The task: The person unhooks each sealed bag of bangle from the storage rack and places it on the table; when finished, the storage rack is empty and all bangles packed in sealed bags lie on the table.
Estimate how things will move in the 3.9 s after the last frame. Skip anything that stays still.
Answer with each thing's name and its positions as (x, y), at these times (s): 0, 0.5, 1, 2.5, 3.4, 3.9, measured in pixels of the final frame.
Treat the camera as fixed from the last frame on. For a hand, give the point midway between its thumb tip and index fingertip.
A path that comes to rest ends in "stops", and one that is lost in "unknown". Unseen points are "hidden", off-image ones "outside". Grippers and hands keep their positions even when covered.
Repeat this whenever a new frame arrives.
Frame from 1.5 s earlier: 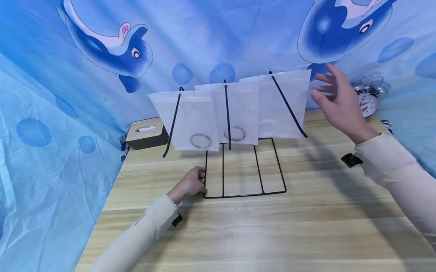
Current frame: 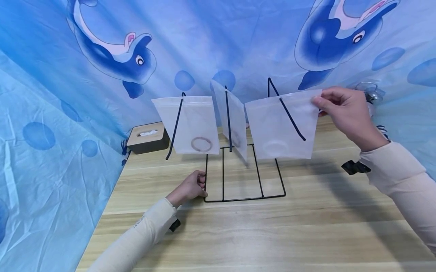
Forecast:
sealed bag with white bangle: (283, 127) (286, 137) (291, 143) (307, 166) (323, 173) (314, 164)
right hand: (311, 98) (316, 106) (322, 111) (348, 137) (332, 136) (320, 134)

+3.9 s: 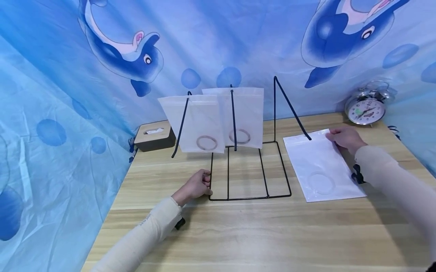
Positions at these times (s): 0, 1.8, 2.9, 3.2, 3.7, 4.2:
sealed bag with white bangle: (322, 165) (320, 156) stops
right hand: (329, 134) (322, 133) (264, 114) (259, 104) (253, 98) (251, 104)

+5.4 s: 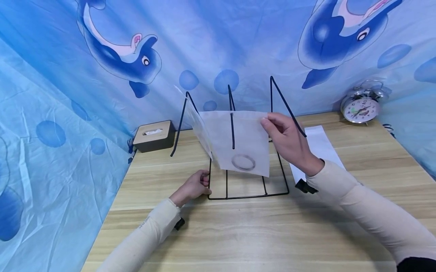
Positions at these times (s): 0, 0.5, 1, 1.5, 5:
sealed bag with dark brown bangle: (238, 142) (237, 152) (237, 161) (243, 172) hidden
right hand: (257, 122) (261, 128) (261, 134) (267, 144) unknown

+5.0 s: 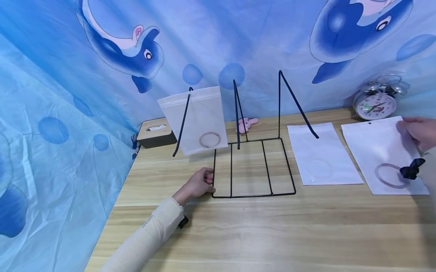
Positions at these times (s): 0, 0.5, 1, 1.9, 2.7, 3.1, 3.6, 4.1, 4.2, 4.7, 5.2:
sealed bag with reddish-brown bangle: (196, 122) (196, 122) (196, 122) (196, 122) (196, 122) (196, 122) (196, 122) (206, 122) (206, 122) (201, 131) (202, 135)
left hand: (210, 181) (211, 180) (210, 181) (211, 182) (215, 181) (199, 165) (174, 133) (179, 133) (181, 133) (176, 111) (171, 116)

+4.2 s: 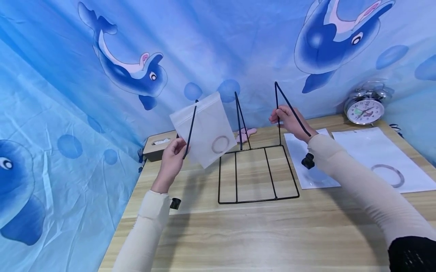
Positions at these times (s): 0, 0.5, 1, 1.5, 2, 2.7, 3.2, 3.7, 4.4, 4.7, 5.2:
sealed bag with reddish-brown bangle: (205, 131) (200, 137) (201, 141) (199, 153) (193, 164) (187, 180) (191, 194) (190, 197) (190, 191) (193, 182) (193, 179)
left hand: (184, 143) (178, 123) (174, 126) (167, 137) (161, 149) (153, 167) (160, 176) (162, 173) (172, 165) (177, 160) (176, 153)

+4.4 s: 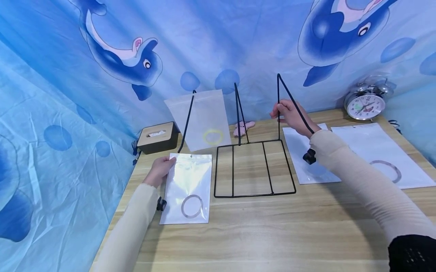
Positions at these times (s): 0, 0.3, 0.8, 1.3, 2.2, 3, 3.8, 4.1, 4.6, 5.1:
sealed bag with reddish-brown bangle: (187, 188) (191, 178) (191, 176) (193, 181) stops
sealed bag with yellow-green bangle: (201, 120) (201, 120) (201, 120) (201, 120) (201, 120) (204, 126) (201, 149) (201, 152) (197, 163) (194, 178)
left hand: (167, 159) (172, 153) (171, 146) (164, 116) (169, 100) (169, 112) (158, 135) (156, 141) (153, 149) (148, 158)

